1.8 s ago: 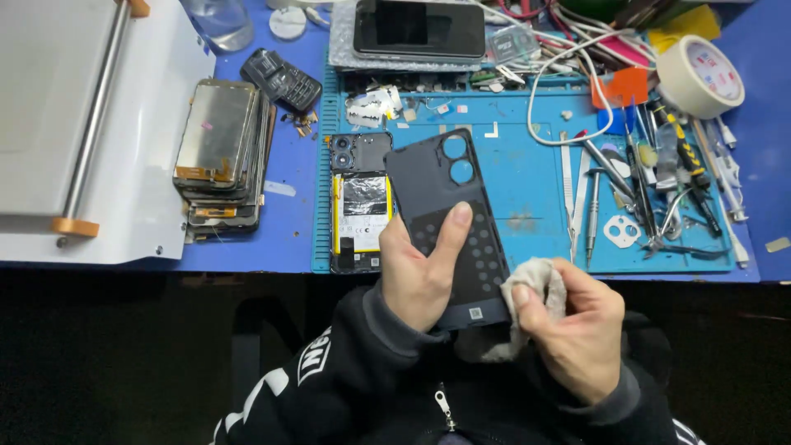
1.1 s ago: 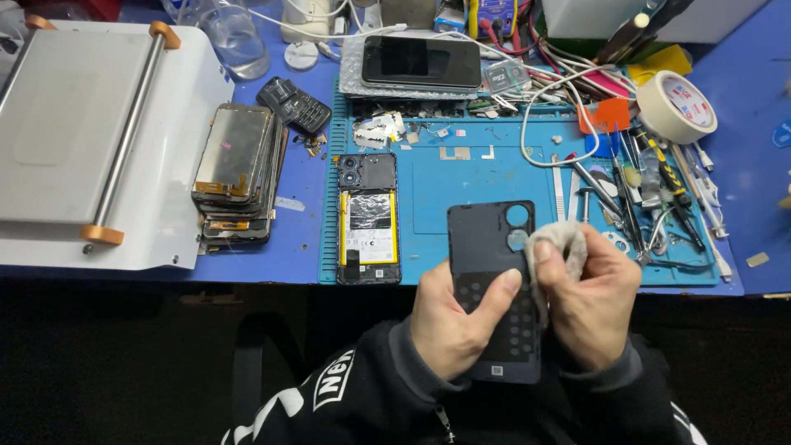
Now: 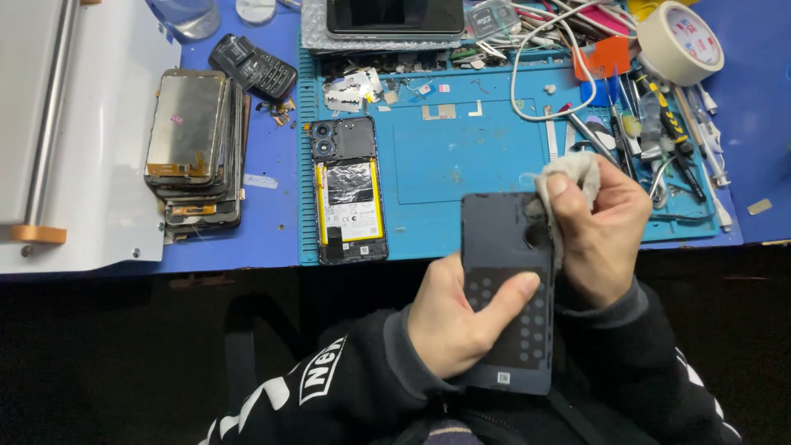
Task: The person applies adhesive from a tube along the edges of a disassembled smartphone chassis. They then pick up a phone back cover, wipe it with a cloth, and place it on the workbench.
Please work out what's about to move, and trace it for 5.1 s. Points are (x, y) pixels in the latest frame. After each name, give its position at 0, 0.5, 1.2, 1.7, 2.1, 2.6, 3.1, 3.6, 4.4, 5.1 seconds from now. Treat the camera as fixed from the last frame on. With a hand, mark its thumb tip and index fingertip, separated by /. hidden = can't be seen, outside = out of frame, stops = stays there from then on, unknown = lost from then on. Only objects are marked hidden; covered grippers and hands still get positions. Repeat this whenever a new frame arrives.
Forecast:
dark phone back cover: (507, 292) (493, 256) (489, 298) (450, 268) (509, 275) (529, 272) (500, 262) (517, 287) (477, 304) (475, 301)
grey-white cleaning cloth: (567, 189) (577, 232) (604, 276) (619, 271) (624, 280) (631, 275) (594, 272) (627, 263) (547, 256) (502, 249)
left hand: (526, 270)/(534, 252) (499, 237)/(513, 229) (460, 277)/(509, 253) (493, 281)/(509, 238) (547, 302)/(570, 269) (555, 310)/(575, 263) (541, 282)/(558, 244) (547, 287)/(568, 256) (427, 248)/(526, 274) (423, 249)/(512, 282)
right hand: (549, 185)/(544, 185) (601, 208)/(588, 213) (649, 236)/(633, 235) (603, 276)/(635, 273) (645, 242)/(654, 245) (637, 244)/(632, 199) (603, 301)/(588, 273) (657, 246)/(605, 245) (558, 273)/(537, 250) (526, 276)/(501, 245)

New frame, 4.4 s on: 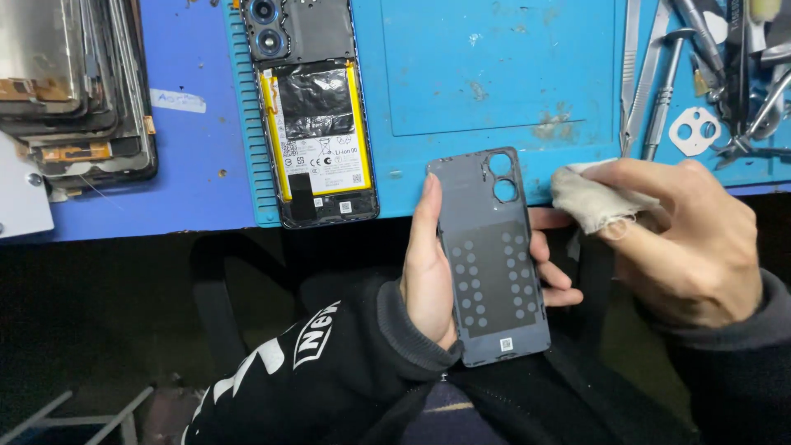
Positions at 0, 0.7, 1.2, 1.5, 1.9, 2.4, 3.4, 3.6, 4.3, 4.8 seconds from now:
grey-white cleaning cloth: (597, 200) (529, 183) (535, 197) (538, 184) (501, 171) (496, 169) (504, 163) (510, 185) (514, 209) (514, 210)
left hand: (424, 179)/(558, 220) (418, 178)/(535, 226) (417, 179)/(534, 224) (423, 180)/(542, 225) (426, 178)/(537, 234) (427, 178)/(530, 235) (424, 179)/(538, 225) (427, 177)/(539, 234) (424, 171)/(537, 209) (423, 172)/(541, 209)
right hand: (608, 223)/(584, 192) (559, 223)/(529, 179) (559, 216)/(528, 183) (569, 203)/(524, 169) (549, 197)/(507, 168) (537, 198)/(496, 165) (543, 215)/(503, 181) (545, 221)/(508, 188) (542, 236)/(512, 199) (548, 235)/(500, 189)

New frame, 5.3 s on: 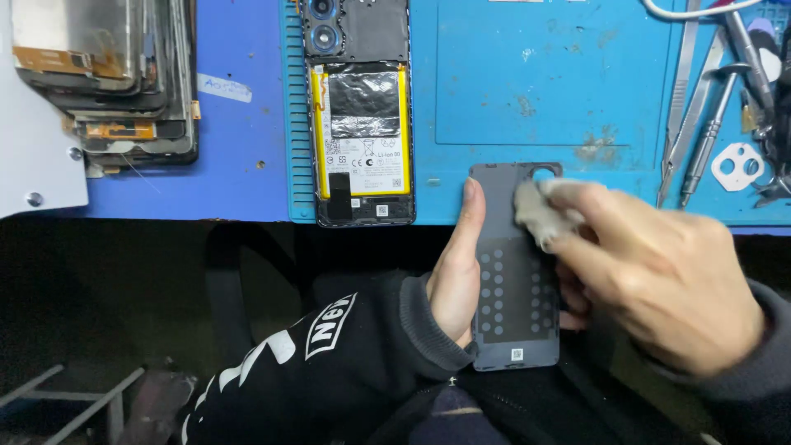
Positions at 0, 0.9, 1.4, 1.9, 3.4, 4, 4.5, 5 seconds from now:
dark phone back cover: (517, 266) (515, 269) (524, 291) (522, 291) (540, 280) (540, 281) (546, 286) (549, 292)
grey-white cleaning cloth: (544, 211) (554, 228) (577, 201) (570, 199) (734, 197) outside stops
left hand: (459, 178)/(574, 246) (458, 181)/(575, 244) (487, 194)/(593, 284) (479, 192)/(580, 287) (482, 185)/(611, 292) (480, 175)/(604, 244) (490, 183)/(593, 269) (491, 192)/(591, 290)
right hand: (583, 252)/(556, 215) (616, 271)/(576, 229) (626, 231)/(571, 197) (602, 241)/(579, 211) (705, 176)/(720, 147) (745, 134)/(746, 109) (590, 215)/(587, 188) (584, 208)/(586, 203)

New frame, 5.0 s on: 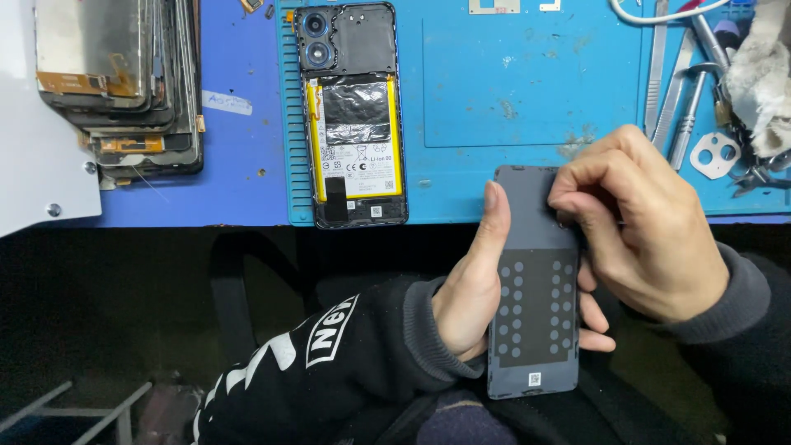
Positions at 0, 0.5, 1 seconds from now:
dark phone back cover: (536, 282) (527, 275) (531, 266)
left hand: (476, 189)/(577, 278) (453, 183)/(580, 242) (440, 177)/(593, 244)
right hand: (564, 200)/(565, 194) (684, 162)/(690, 172) (641, 164)/(645, 129)

